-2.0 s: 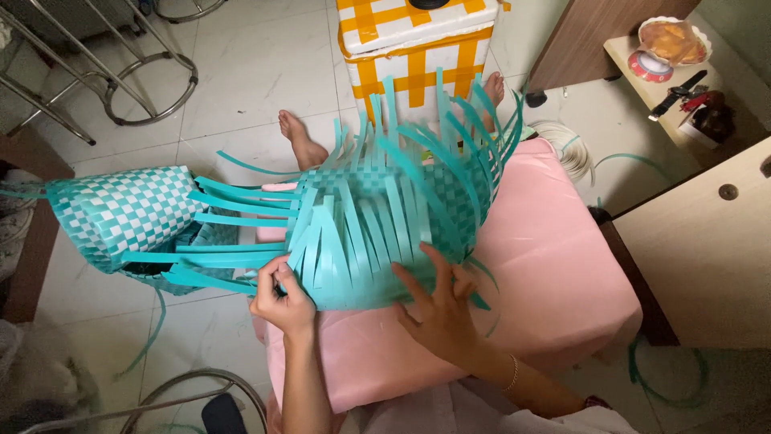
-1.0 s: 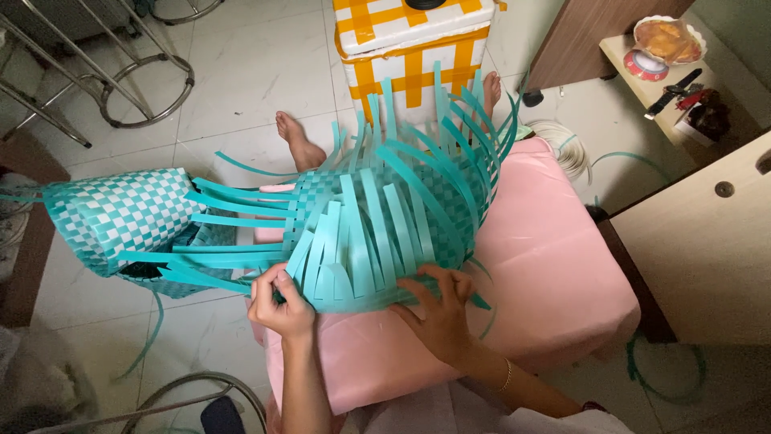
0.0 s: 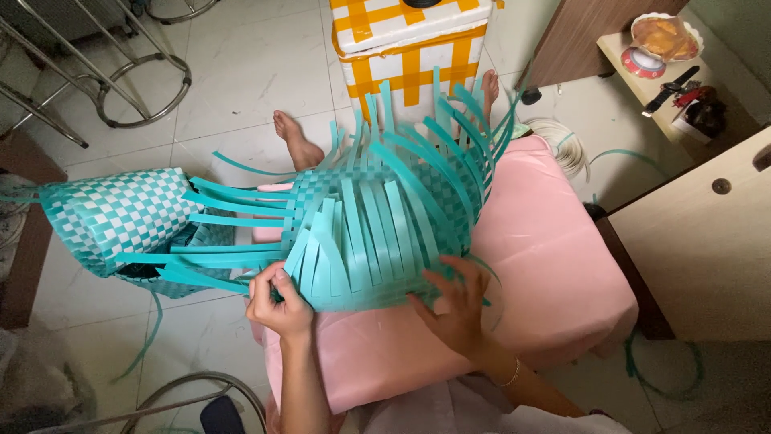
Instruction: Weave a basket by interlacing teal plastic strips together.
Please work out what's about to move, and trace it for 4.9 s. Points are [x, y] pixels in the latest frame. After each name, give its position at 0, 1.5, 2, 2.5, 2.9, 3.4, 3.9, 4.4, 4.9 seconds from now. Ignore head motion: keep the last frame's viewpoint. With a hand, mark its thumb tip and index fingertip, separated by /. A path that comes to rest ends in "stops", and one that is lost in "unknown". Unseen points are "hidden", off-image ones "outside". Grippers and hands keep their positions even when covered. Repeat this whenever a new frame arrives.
partly woven teal basket with loose strip ends: [377, 229] [397, 219] [391, 228] [385, 234] [381, 231] [384, 245] [387, 246] [384, 242] [385, 240]
left hand: [275, 272]/[283, 266] [307, 178]/[291, 169] [335, 184]/[340, 173] [379, 268]/[387, 183] [421, 270]/[391, 188] [459, 309]/[426, 206] [431, 244]/[431, 218] [422, 237]/[423, 228] [417, 245]/[421, 247]
right hand: [408, 290]/[421, 275] [459, 168]/[459, 138] [397, 209]/[395, 150] [393, 217]/[388, 169] [402, 243]/[411, 185] [456, 241]/[433, 208] [483, 273]/[467, 224] [429, 303]/[432, 284] [437, 301]/[443, 273]

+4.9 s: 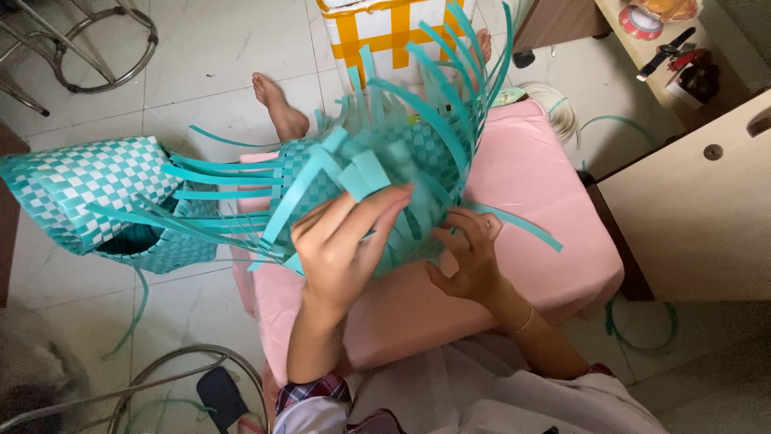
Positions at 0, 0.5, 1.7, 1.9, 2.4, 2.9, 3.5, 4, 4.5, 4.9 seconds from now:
partly woven teal basket with loose strip ends: [371, 195] [375, 196] [371, 200] [370, 200] [372, 197] [365, 207] [396, 182] [382, 188] [392, 168] [393, 159]
left hand: [404, 196]/[408, 198] [372, 188]/[374, 190] [376, 177]/[379, 183] [379, 185]/[383, 192] [403, 203]/[402, 203] [379, 185]/[332, 154] [384, 206]/[364, 168] [393, 217]/[392, 210] [296, 155]/[290, 126] [298, 166]/[307, 163]
right hand: [424, 258]/[431, 231] [445, 221]/[441, 181] [452, 175]/[442, 151] [432, 178]/[414, 160] [437, 169]/[429, 156] [367, 257]/[370, 150] [422, 196]/[418, 165] [415, 219]/[415, 150] [454, 103]/[470, 58] [453, 63]/[468, 32]

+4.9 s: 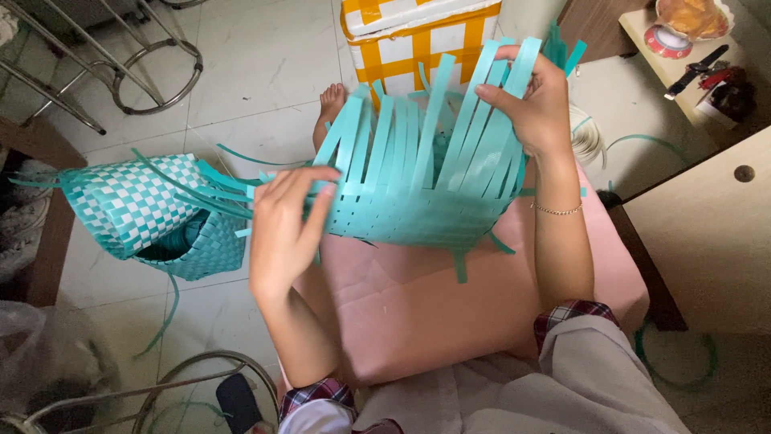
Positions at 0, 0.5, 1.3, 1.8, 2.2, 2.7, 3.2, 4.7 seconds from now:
partly woven teal basket with loose strip ends: [416, 178] [411, 181] [413, 181] [413, 180] [392, 211] [398, 209] [392, 217] [492, 183]
left hand: [327, 184]/[335, 181] [269, 170]/[278, 163] [306, 164]/[304, 155] [293, 165]/[292, 160] [261, 175]/[263, 171] [226, 231]/[236, 229] [205, 209]/[212, 206] [388, 327]/[380, 315]
right hand: [475, 88]/[490, 60] [486, 91]/[502, 62] [488, 99]/[503, 61] [501, 83]/[512, 52] [610, 35]/[597, 42] [518, 86]/[506, 84] [495, 79]/[486, 62] [622, 164]/[681, 176]

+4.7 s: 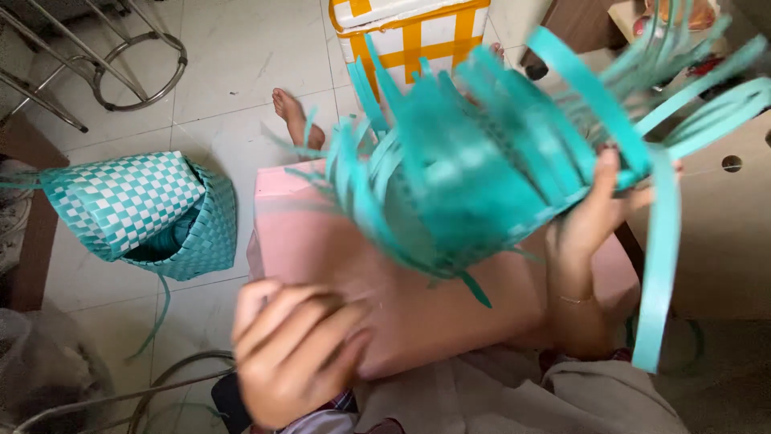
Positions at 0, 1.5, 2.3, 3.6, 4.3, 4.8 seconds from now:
partly woven teal basket with loose strip ends: [482, 175] [374, 217] [387, 201] [368, 208] stops
left hand: [374, 327]/[366, 315] [451, 201]/[443, 186] [410, 189]/[404, 180] [399, 183]/[412, 148] [422, 190]/[426, 144] [409, 187]/[405, 154]
right hand: [611, 154]/[669, 165] [490, 177]/[477, 141] [477, 150]/[486, 149] [427, 174]/[431, 170] [440, 135]/[441, 157] [444, 132]/[439, 146]

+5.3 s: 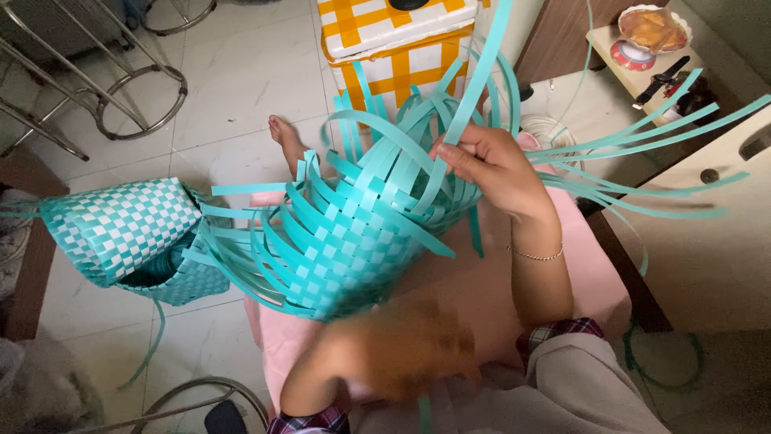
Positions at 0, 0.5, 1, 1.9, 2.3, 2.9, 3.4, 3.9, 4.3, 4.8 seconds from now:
partly woven teal basket with loose strip ends: [365, 229] [363, 230] [363, 230] [364, 224] [371, 214] [361, 164] [369, 186] [376, 190] [379, 201] [384, 199]
left hand: [430, 291]/[462, 336] [454, 301]/[471, 328] [386, 294]/[393, 305] [439, 260]/[441, 245] [440, 323]/[450, 311] [425, 220]/[424, 191] [461, 325]/[462, 292] [394, 230]/[376, 189] [450, 223]/[454, 191] [457, 226]/[462, 184]
right hand: [443, 147]/[446, 165] [443, 150]/[434, 156] [437, 146]/[430, 158] [437, 149]/[428, 156] [457, 113]/[445, 108] [469, 151]/[457, 151] [426, 169]/[412, 168] [441, 174]/[434, 166] [447, 181]/[436, 177] [444, 179]/[436, 181]

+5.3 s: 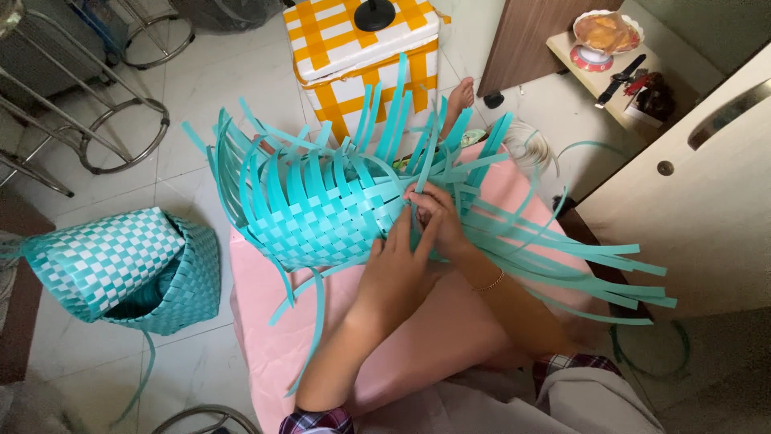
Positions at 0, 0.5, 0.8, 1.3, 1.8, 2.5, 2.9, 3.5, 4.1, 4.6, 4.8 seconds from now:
left hand: [441, 272]/[438, 214] [444, 278]/[436, 214] [442, 280]/[435, 215] [444, 278]/[434, 214] [409, 242]/[422, 204] [401, 223]/[408, 215] [401, 230]/[407, 218] [405, 230]/[409, 215] [406, 230]/[409, 216] [406, 230]/[411, 217] [405, 235]/[409, 225]
right hand: [413, 194]/[407, 198] [410, 193]/[405, 198] [410, 194]/[404, 199] [409, 193]/[404, 200] [415, 189]/[410, 194] [447, 176]/[424, 190] [442, 179]/[422, 195] [438, 180]/[421, 197] [436, 181]/[420, 198] [434, 180]/[420, 199] [430, 182]/[418, 201]

